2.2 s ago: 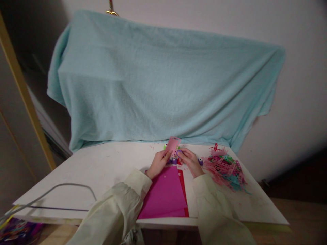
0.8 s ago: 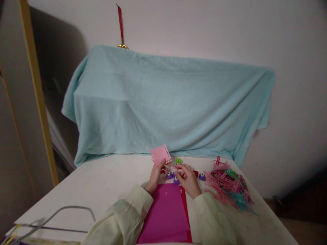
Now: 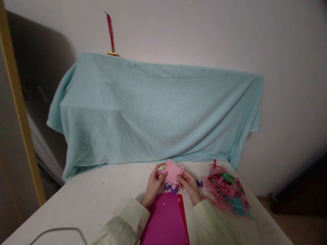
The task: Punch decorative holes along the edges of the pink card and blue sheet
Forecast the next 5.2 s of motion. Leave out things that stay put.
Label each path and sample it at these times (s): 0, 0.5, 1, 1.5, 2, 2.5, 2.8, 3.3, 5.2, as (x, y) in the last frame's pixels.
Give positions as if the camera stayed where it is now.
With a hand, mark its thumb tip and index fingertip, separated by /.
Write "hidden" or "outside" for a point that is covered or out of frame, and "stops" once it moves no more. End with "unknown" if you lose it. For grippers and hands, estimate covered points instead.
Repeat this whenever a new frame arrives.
pink card with punched edges: (173, 173) (174, 175) (182, 167) (216, 171) (216, 174) stops
purple craft punch: (166, 186) (166, 186) (166, 186) (166, 186) (166, 186) (166, 186) (166, 186) (166, 186) (143, 172)
left hand: (168, 172)/(168, 165) (170, 175)/(171, 169) (162, 170)/(161, 161) (162, 171)/(161, 164) (161, 171)/(162, 165) (161, 171)/(162, 165) (161, 172)/(162, 165) (161, 172)/(162, 165) (143, 174)/(144, 170)
right hand: (179, 176)/(176, 174) (183, 172)/(181, 176) (192, 170)/(190, 170) (226, 183)/(221, 176) (220, 182)/(216, 171) (216, 186)/(215, 175) (230, 181)/(229, 170) (231, 200)/(240, 180) unknown

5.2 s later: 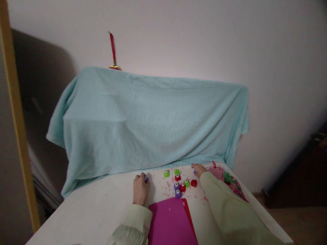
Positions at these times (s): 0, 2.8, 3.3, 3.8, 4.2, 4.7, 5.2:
purple craft punch: (177, 186) (173, 178) (165, 176) stops
purple craft punch: (178, 193) (178, 193) (178, 193) (178, 193) (179, 193) (160, 177) (161, 180)
green craft punch: (187, 183) hidden hidden hidden hidden (190, 174) (190, 174)
red craft punch: (178, 178) (178, 178) (178, 178) (181, 174) (183, 170) stops
red craft punch: (183, 187) (183, 187) (183, 187) (183, 187) (183, 187) (183, 182) (183, 173)
left hand: (146, 181)/(147, 177) (172, 181)/(174, 177) (166, 179)/(166, 175) (169, 177)/(169, 170) (182, 197)/(183, 192) (160, 179)/(160, 176) (171, 197)/(172, 189)

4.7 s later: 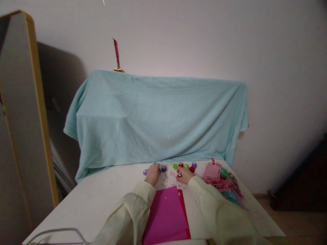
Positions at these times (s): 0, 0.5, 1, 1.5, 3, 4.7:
stack of colored paper sheets: (166, 214) (166, 214) (162, 221) (171, 211) (203, 183) (188, 153)
purple craft punch: (164, 169) (164, 169) (164, 169) (164, 169) (164, 169) (162, 179)
red craft punch: (180, 175) (180, 167) stops
left hand: (159, 171)/(159, 169) (166, 186)/(168, 179) outside/(162, 233) (164, 217)/(167, 199) (165, 175)/(164, 164) (169, 162)/(172, 163)
right hand: (178, 177)/(178, 172) (180, 169)/(178, 167) outside/(164, 229) (185, 219)/(177, 208) (209, 184)/(208, 187) (196, 154)/(190, 148)

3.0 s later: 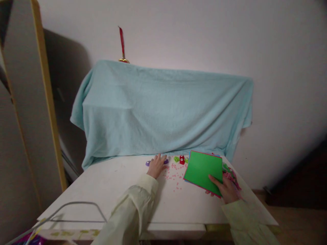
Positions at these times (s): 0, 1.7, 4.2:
stack of colored paper sheets: (204, 173) (190, 146) (177, 150)
purple craft punch: (166, 161) (164, 170) (164, 170)
left hand: (167, 166)/(166, 156) (170, 155)/(174, 156) (168, 152)/(169, 152)
right hand: (210, 175)/(209, 178) (197, 148)/(192, 142) (187, 151)/(178, 147)

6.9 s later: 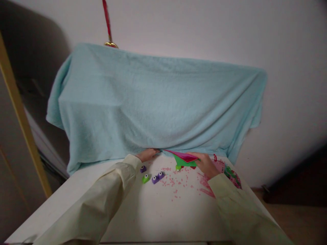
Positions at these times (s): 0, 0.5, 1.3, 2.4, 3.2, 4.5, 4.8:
stack of colored paper sheets: (184, 159) (209, 173) (206, 202) hidden (202, 204) stops
right hand: (197, 161)/(187, 153) (222, 180)/(216, 169) (212, 212)/(208, 209) unknown

